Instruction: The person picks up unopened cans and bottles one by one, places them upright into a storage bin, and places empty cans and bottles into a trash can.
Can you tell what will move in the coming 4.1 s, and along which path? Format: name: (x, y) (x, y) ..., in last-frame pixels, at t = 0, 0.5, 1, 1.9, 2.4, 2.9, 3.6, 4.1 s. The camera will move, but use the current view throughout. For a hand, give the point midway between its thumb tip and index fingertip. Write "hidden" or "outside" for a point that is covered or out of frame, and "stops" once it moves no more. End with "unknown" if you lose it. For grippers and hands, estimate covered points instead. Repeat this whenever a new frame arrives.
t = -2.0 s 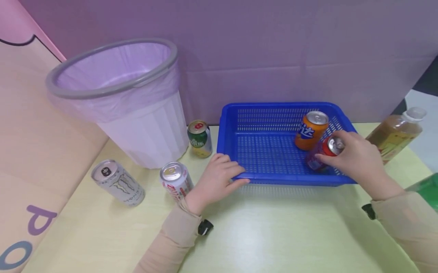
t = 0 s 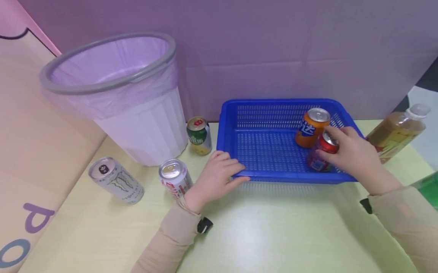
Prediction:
right hand: (320, 140) (320, 140) (324, 135) (335, 143) (338, 149) (338, 153) (351, 154) (370, 150)

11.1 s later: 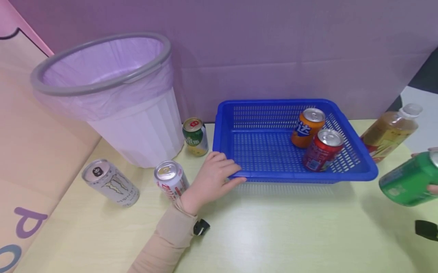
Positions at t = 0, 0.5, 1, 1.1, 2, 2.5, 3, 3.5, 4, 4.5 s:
green soda can: hidden (405, 182) (400, 183) (397, 183) (360, 188) (346, 191) (330, 195) (318, 198) (312, 200) (310, 196)

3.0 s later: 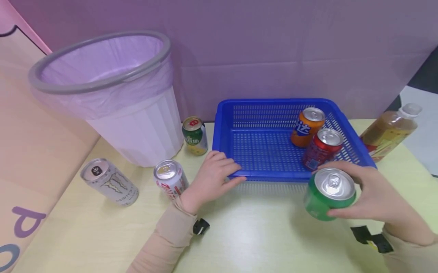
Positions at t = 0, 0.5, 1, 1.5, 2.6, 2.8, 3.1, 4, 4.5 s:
green soda can: (329, 194) (317, 198) (311, 199) (309, 196) (306, 193) (304, 191) (303, 186) (301, 150) hidden
right hand: (325, 193) (310, 198) (304, 199) (303, 196) (302, 191) (300, 190) (298, 186) (295, 147) unknown

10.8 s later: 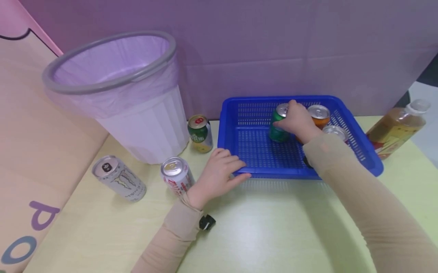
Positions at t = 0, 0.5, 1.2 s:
right hand: (283, 115) (283, 114) (286, 104)

